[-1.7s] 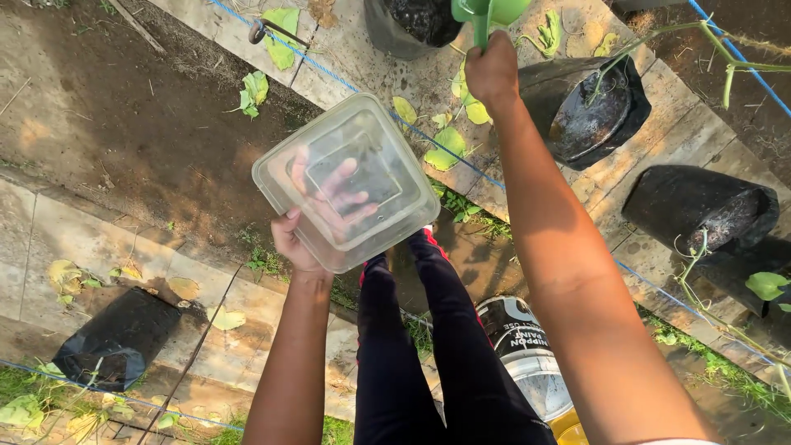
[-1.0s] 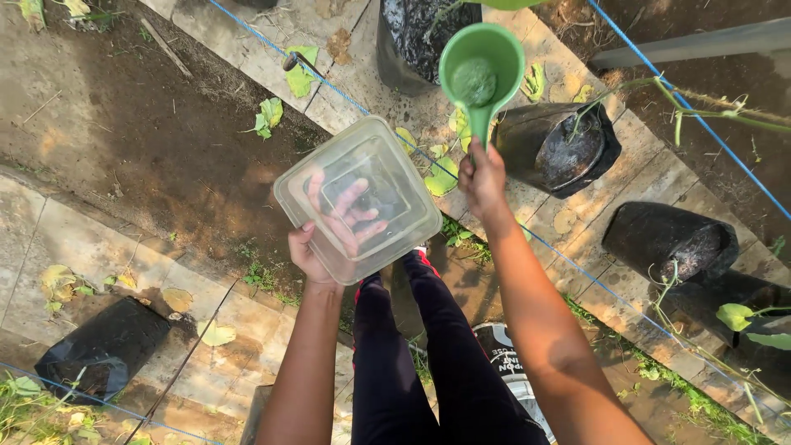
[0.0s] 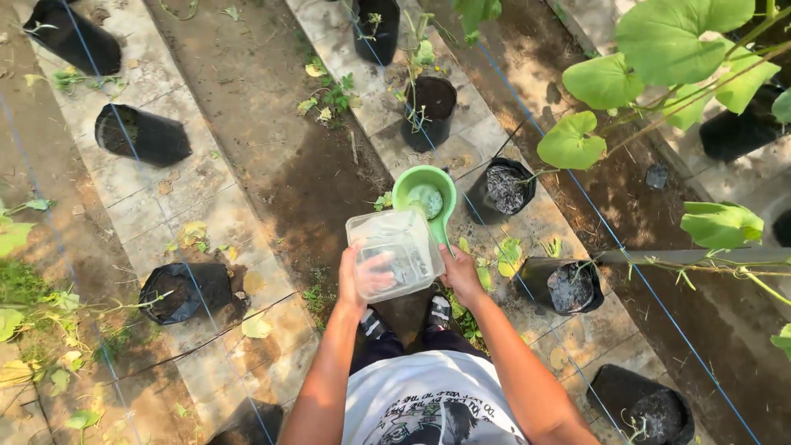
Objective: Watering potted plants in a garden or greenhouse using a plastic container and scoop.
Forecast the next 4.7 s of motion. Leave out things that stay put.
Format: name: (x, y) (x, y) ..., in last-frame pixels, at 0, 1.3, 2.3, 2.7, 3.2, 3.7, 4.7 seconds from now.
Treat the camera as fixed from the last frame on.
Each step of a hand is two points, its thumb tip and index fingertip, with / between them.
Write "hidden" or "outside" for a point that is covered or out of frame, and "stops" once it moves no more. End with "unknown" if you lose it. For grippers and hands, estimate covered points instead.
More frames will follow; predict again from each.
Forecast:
clear square plastic container: (394, 255) (291, 265) (314, 207) (365, 156) (392, 143) (393, 136) (383, 132)
green plastic water scoop: (425, 198) (336, 217) (381, 159) (435, 114) (447, 116) (441, 130) (443, 99)
left hand: (349, 248)/(367, 241) (236, 247)/(276, 248) (269, 210)/(294, 188) (329, 144)/(349, 140) (370, 134)/(381, 136) (372, 126)/(383, 128) (361, 117)/(375, 121)
right hand: (440, 246)/(431, 254) (359, 254)/(360, 264) (400, 200)/(400, 212) (437, 155)/(435, 166) (444, 140)/(440, 147) (437, 133)/(436, 136) (438, 129)/(437, 132)

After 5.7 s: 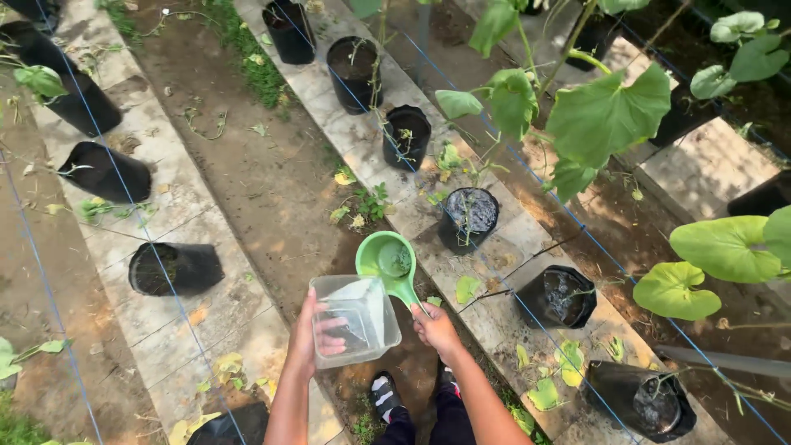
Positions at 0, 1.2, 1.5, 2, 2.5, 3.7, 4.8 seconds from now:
clear square plastic container: (353, 320) (266, 336) (267, 333) (260, 321) (250, 313) (342, 102) (382, 118)
green plastic water scoop: (387, 261) (310, 293) (314, 297) (308, 296) (308, 292) (416, 111) (433, 131)
left hand: (314, 293)/(331, 307) (222, 303)/(246, 310) (223, 292)/(245, 310) (246, 268)/(237, 289) (256, 260)/(231, 276) (350, 108)/(322, 91) (375, 119)/(367, 121)
right hand: (416, 306)/(419, 320) (352, 326)/(360, 336) (349, 328)/(357, 338) (346, 326)/(353, 336) (343, 323)/(351, 333) (412, 147)/(410, 152) (422, 153)/(427, 150)

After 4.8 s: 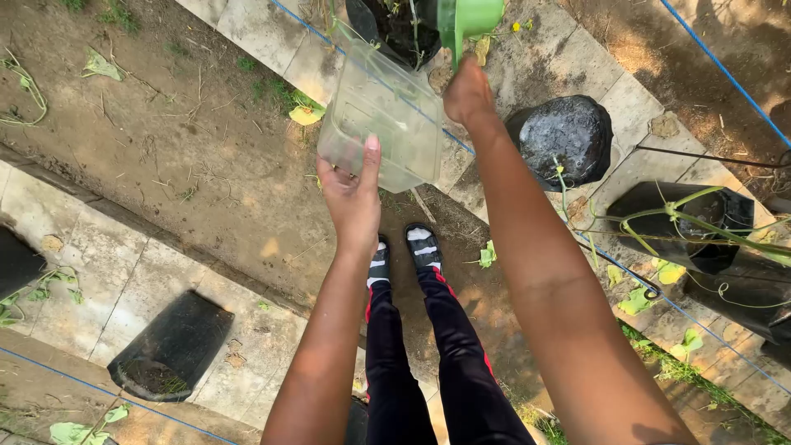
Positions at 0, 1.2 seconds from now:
clear square plastic container: (382, 114) (386, 298)
green plastic water scoop: (470, 16) (555, 215)
left hand: (373, 142)/(340, 125) (270, 326)/(316, 263)
right hand: (457, 85)/(464, 68) (541, 330)/(516, 315)

